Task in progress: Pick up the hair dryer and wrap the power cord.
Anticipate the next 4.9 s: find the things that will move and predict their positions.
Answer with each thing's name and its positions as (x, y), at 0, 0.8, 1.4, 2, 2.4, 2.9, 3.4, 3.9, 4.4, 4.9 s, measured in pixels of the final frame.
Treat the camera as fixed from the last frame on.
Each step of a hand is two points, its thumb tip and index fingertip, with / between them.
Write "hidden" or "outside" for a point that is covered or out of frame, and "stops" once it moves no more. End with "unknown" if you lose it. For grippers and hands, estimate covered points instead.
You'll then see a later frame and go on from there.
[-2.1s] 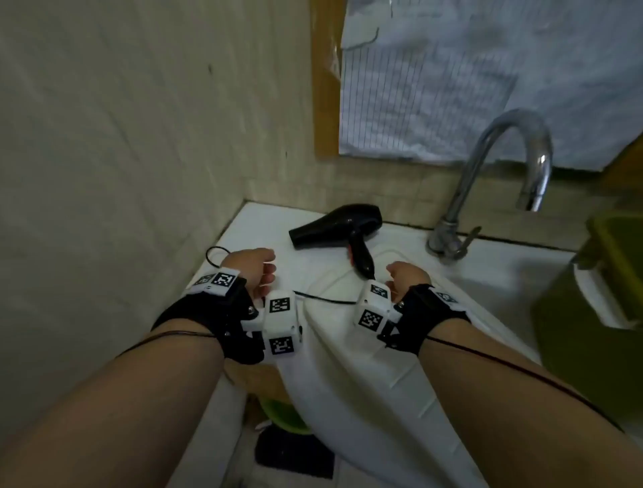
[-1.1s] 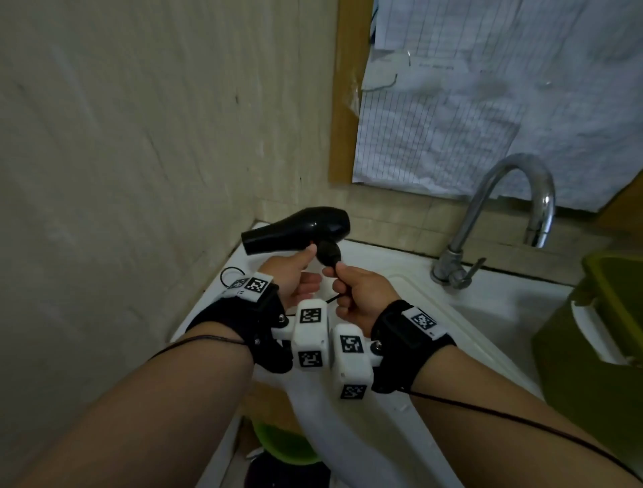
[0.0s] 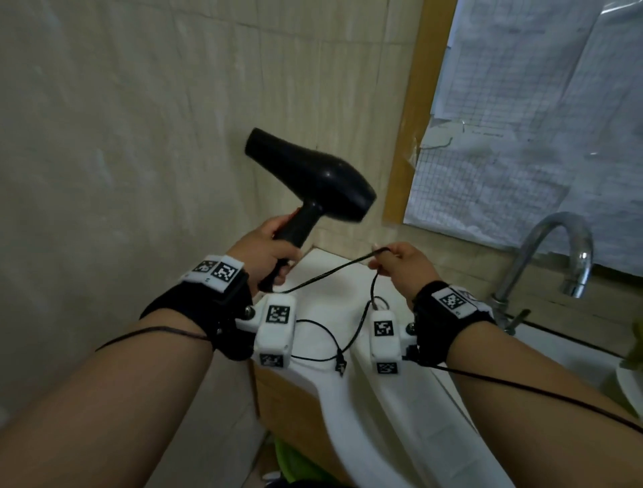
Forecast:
black hair dryer with power cord: (320, 183) (360, 269) (364, 298) (387, 198) (365, 198) (387, 280) (367, 290) (377, 314) (371, 185) (367, 259)
left hand: (298, 256)/(300, 216) (312, 298)/(315, 268) (292, 294)/(316, 281) (319, 262)/(320, 219) (322, 252)/(318, 222) (321, 294)/(337, 264) (307, 278)/(327, 264) (296, 297)/(330, 277) (318, 249)/(312, 211) (310, 265)/(321, 255)
right hand: (369, 244)/(373, 258) (397, 265)/(410, 257) (411, 220)/(417, 216) (402, 278)/(403, 284) (399, 281)/(401, 287) (436, 233)/(434, 231) (446, 232)/(448, 229) (477, 234)/(461, 244) (417, 288)/(420, 295) (422, 270)/(424, 265)

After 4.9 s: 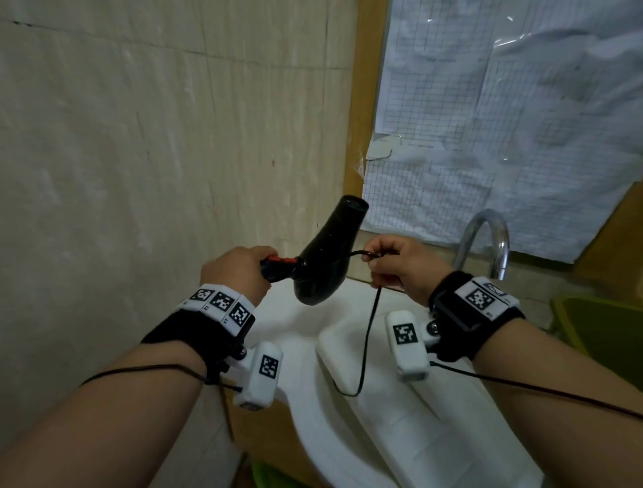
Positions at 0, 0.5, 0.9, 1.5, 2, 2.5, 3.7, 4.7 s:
black hair dryer with power cord: (323, 263) (323, 313) (343, 262) (334, 200) (326, 279) (335, 314) (340, 248) (308, 274)
left hand: (268, 272)/(278, 262) (260, 283)/(283, 275) (266, 296)/(280, 261) (289, 260)/(282, 231) (266, 290)/(281, 275) (265, 283)/(287, 275) (282, 277)/(287, 250) (234, 247)/(268, 233)
right hand: (368, 267)/(368, 261) (368, 242)/(377, 241) (373, 259)/(378, 266) (351, 287)/(351, 278) (351, 277)/(353, 266) (372, 249)/(374, 249) (348, 278)/(354, 282) (363, 238)/(368, 234)

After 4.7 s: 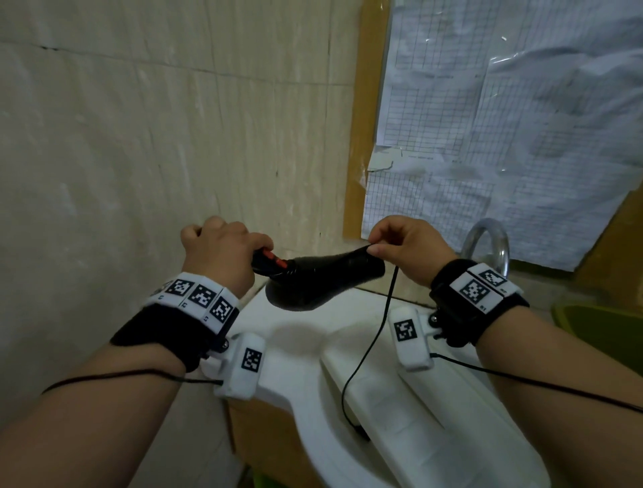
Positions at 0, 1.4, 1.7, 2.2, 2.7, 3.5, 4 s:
black hair dryer with power cord: (313, 282) (361, 225) (331, 269) (316, 282) (304, 257) (325, 275) (324, 167)
left hand: (242, 255)/(274, 242) (311, 261)/(310, 237) (275, 264)/(290, 246) (256, 260)/(285, 243) (248, 235)/(277, 216) (248, 273)/(268, 244) (280, 241)/(276, 214)
right hand: (367, 246)/(372, 242) (351, 279)/(355, 284) (360, 262)/(359, 267) (358, 251)/(355, 251) (322, 212)/(327, 213) (357, 222)/(362, 230) (332, 246)/(332, 271)

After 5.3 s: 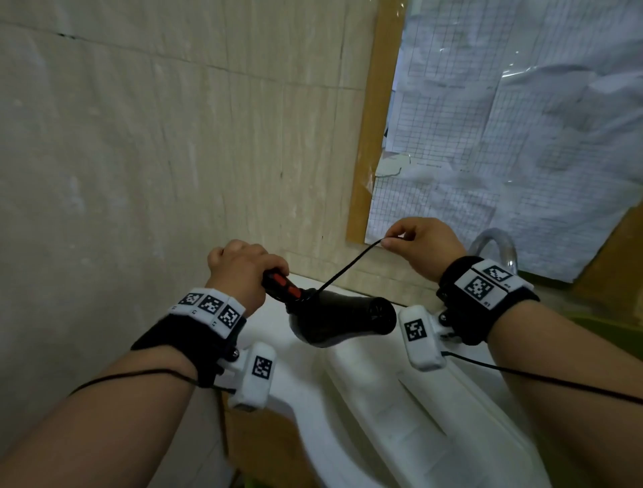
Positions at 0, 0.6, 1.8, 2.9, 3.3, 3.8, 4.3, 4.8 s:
black hair dryer with power cord: (332, 318) (349, 202) (341, 294) (399, 254) (392, 188) (380, 196) (385, 203) (379, 210)
left hand: (258, 278)/(289, 271) (288, 268)/(288, 231) (281, 277)/(304, 260) (321, 291)/(330, 251) (341, 262)/(341, 237) (350, 271)/(344, 246) (355, 282)/(351, 254) (359, 289)/(354, 263)
right hand: (381, 238)/(384, 243) (385, 257)/(383, 263) (396, 263)/(389, 259) (414, 270)/(413, 271) (390, 259)/(380, 264) (364, 282)/(368, 278) (366, 287)/(377, 286) (365, 294)/(370, 285)

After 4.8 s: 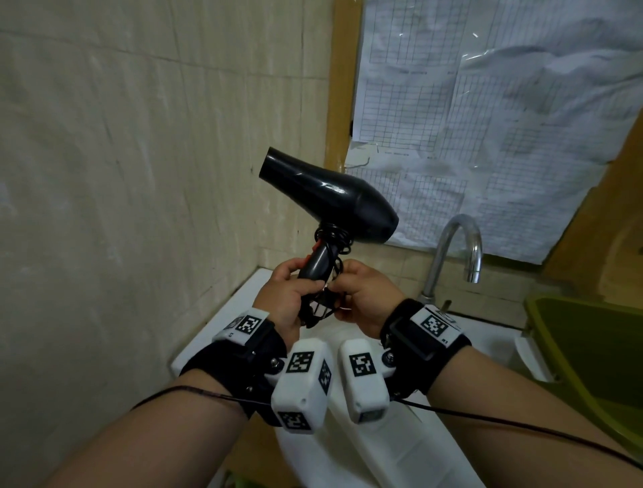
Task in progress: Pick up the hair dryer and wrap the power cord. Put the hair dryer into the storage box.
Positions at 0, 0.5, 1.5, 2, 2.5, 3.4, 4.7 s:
black hair dryer with power cord: (338, 201) (324, 196) (335, 204) (403, 219) (604, 242) (598, 378) (613, 398)
left hand: (321, 283)/(316, 256) (332, 288)/(328, 259) (375, 270)/(375, 250) (456, 272)/(455, 254) (604, 307)/(624, 305) (608, 335)/(621, 338) (554, 315)/(566, 313)
right hand: (328, 287)/(331, 278) (340, 277)/(347, 272) (357, 284)/(374, 245) (463, 281)/(472, 243) outside outside (605, 290)/(593, 282)

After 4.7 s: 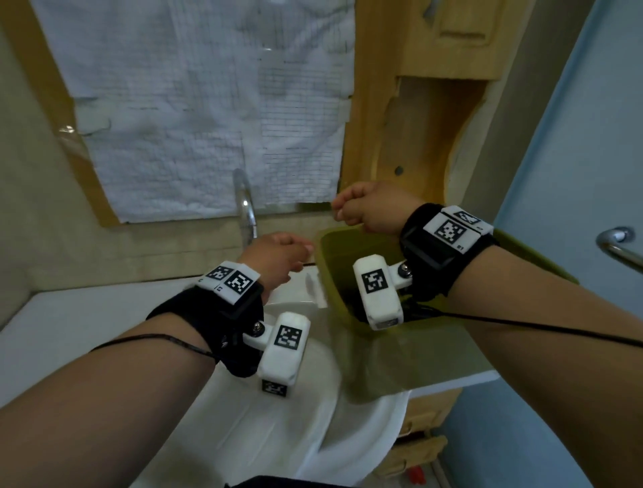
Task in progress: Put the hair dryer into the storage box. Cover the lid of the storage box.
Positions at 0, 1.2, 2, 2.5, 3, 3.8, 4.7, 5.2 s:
white plastic storage box lid: (251, 413) (227, 391) (59, 315) (178, 219) (407, 241) (435, 257) (428, 269) (429, 266)
left hand: (310, 250)/(317, 245) (116, 351)/(122, 351) outside (99, 188)/(99, 184) (365, 188)/(371, 186) (349, 251)/(331, 244) (343, 274)/(317, 271) (350, 283)/(328, 285)
right hand: (337, 215)/(328, 210) (215, 369)/(225, 355) (26, 303)/(28, 279) (165, 208)/(162, 189) (421, 224)/(392, 213) (440, 250)/(415, 244) (415, 256)/(401, 254) (424, 224)/(419, 222)

